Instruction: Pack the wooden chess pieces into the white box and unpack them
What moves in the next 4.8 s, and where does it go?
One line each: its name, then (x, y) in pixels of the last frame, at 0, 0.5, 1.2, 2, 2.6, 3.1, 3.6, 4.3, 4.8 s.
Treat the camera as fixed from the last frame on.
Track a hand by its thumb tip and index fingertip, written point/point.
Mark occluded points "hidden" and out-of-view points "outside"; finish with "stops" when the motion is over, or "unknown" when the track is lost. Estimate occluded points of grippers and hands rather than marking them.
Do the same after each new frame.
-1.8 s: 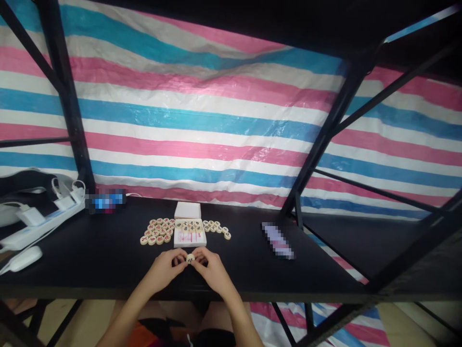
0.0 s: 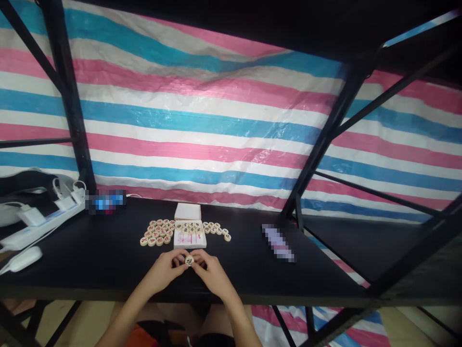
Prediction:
round wooden chess piece, black character: (189, 260) (189, 258) (190, 258) (188, 229) (183, 230) (179, 231) stops
round wooden chess piece, black character: (227, 237) (227, 237) (227, 237) (227, 237) (227, 237) (228, 237) (193, 255) stops
left hand: (188, 265)/(191, 259) (186, 262)/(188, 262) (188, 260)/(189, 256) (179, 255)/(184, 245) (180, 255)/(184, 246) (179, 256)/(184, 247) (186, 260)/(190, 261) stops
right hand: (192, 263)/(188, 258) (193, 263)/(189, 261) (192, 263)/(191, 256) (189, 235)/(190, 230) (179, 230)/(179, 230) (229, 241)/(228, 237) (196, 262)/(193, 253) (191, 262)/(188, 255) (192, 260)/(188, 254)

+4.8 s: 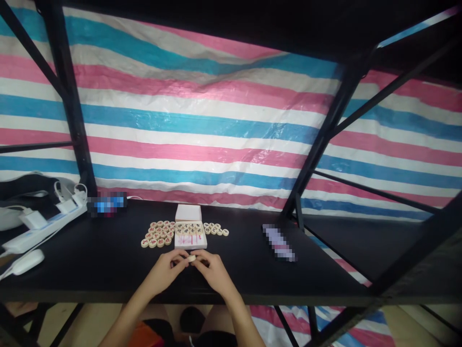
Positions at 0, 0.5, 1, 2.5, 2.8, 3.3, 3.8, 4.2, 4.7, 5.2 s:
round wooden chess piece, black character: (191, 258) (187, 258) (188, 254) (191, 252) (191, 251) (189, 254) (187, 258) (186, 255) (198, 233) (197, 232)
left hand: (188, 260)/(190, 261) (188, 260)/(190, 258) (186, 259)/(188, 252) (186, 258)/(191, 253) (186, 258)/(191, 255) (184, 262)/(190, 261) (184, 264)/(189, 263) (184, 258)/(187, 253) (179, 256)/(185, 245) (180, 257)/(187, 250)
right hand: (192, 261)/(188, 255) (191, 262)/(188, 260) (192, 263)/(188, 259) (194, 259)/(189, 255) (193, 259)/(190, 256) (193, 263)/(191, 261) (191, 264)/(189, 264) (191, 263)/(186, 256) (200, 238)/(199, 233) (198, 239)/(197, 238)

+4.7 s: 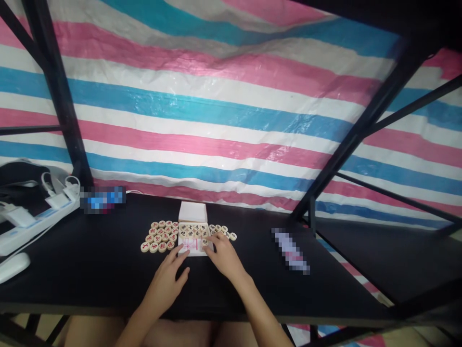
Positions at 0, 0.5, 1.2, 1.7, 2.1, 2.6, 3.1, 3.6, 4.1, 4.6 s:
round wooden chess piece, black character: (233, 236) (233, 236) (233, 243) (197, 265) stops
left hand: (184, 266)/(190, 253) (184, 267)/(192, 258) (188, 272)/(193, 273) (192, 269)/(195, 273) (190, 265)/(192, 272) (190, 268)/(194, 266) (192, 267)/(195, 271) (191, 265)/(193, 273) (188, 263)/(188, 279) (191, 266)/(192, 274)
right hand: (207, 245)/(205, 238) (204, 247)/(203, 244) (232, 247)/(230, 244) (193, 270)/(195, 265) (195, 269)/(192, 263) (198, 269)/(192, 264) (196, 271)/(191, 267) (195, 268)/(193, 265) (195, 270)/(192, 261) (197, 267)/(193, 262)

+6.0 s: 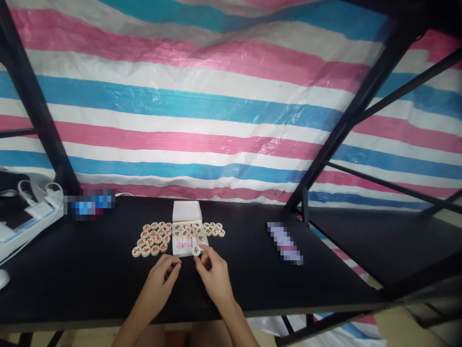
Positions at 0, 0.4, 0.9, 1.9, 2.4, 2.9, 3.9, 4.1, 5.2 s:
round wooden chess piece, black character: (196, 251) (196, 237) stops
round wooden chess piece, black character: (221, 233) (221, 233) (221, 233) (189, 268) stops
left hand: (179, 264)/(184, 267) (178, 270)/(185, 258) (179, 271)/(186, 262) (183, 271)/(189, 270) (183, 273)/(188, 273) (184, 273)/(188, 271) (182, 269)/(188, 273) (182, 268)/(187, 272) (184, 270)/(188, 268)
right hand: (198, 257)/(196, 249) (199, 241)/(195, 238) (194, 241)/(193, 248) (194, 274)/(189, 258) (186, 275)/(184, 265) (192, 264)/(184, 265) (189, 272)/(183, 263) stops

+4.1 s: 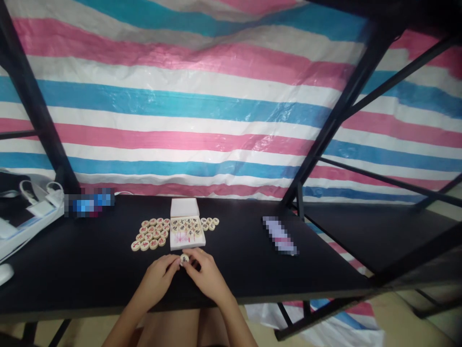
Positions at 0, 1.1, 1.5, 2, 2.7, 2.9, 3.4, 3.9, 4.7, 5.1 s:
round wooden chess piece, black character: (184, 259) (183, 256) (183, 259) (188, 246) (183, 232) stops
round wooden chess piece, black character: (216, 221) (216, 221) (216, 221) (216, 221) (216, 221) (216, 221) (224, 230) (185, 261) (182, 257) (182, 259)
left hand: (179, 258)/(185, 262) (181, 259)/(185, 259) (183, 263)/(186, 261) (176, 258)/(181, 244) (174, 260)/(181, 253) (174, 260)/(181, 253) (176, 259)/(182, 258) (181, 263)/(184, 265) (179, 261)/(184, 259) (180, 259)/(183, 260)
right hand: (185, 261)/(181, 253) (187, 263)/(183, 253) (187, 265)/(182, 263) (191, 251)/(188, 250) (185, 234)/(184, 237) (194, 227)/(190, 228) (227, 232)/(223, 230) (190, 269)/(183, 262) (186, 262)/(182, 259) (185, 263)/(181, 259)

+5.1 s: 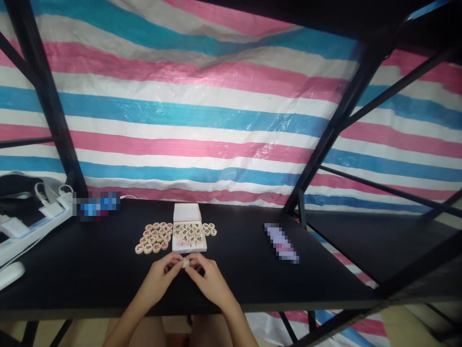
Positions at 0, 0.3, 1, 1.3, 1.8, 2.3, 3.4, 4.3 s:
round wooden chess piece, black character: (185, 262) (184, 265) (186, 265) (178, 244) (178, 238) stops
round wooden chess piece, black character: (213, 232) (213, 232) (213, 232) (213, 232) (213, 232) (213, 232) (218, 238) (189, 262)
left hand: (183, 263)/(186, 264) (183, 266)/(184, 258) (185, 271)/(188, 262) (180, 250)/(183, 244) (178, 242)/(180, 246) (187, 247)/(188, 249) (184, 268)/(190, 270) (187, 264)/(188, 270)
right hand: (188, 267)/(184, 263) (188, 268)/(184, 264) (188, 273)/(187, 271) (197, 263)/(194, 253) (195, 262)/(192, 249) (192, 262)/(190, 245) (219, 241)/(216, 240) (188, 267)/(185, 259)

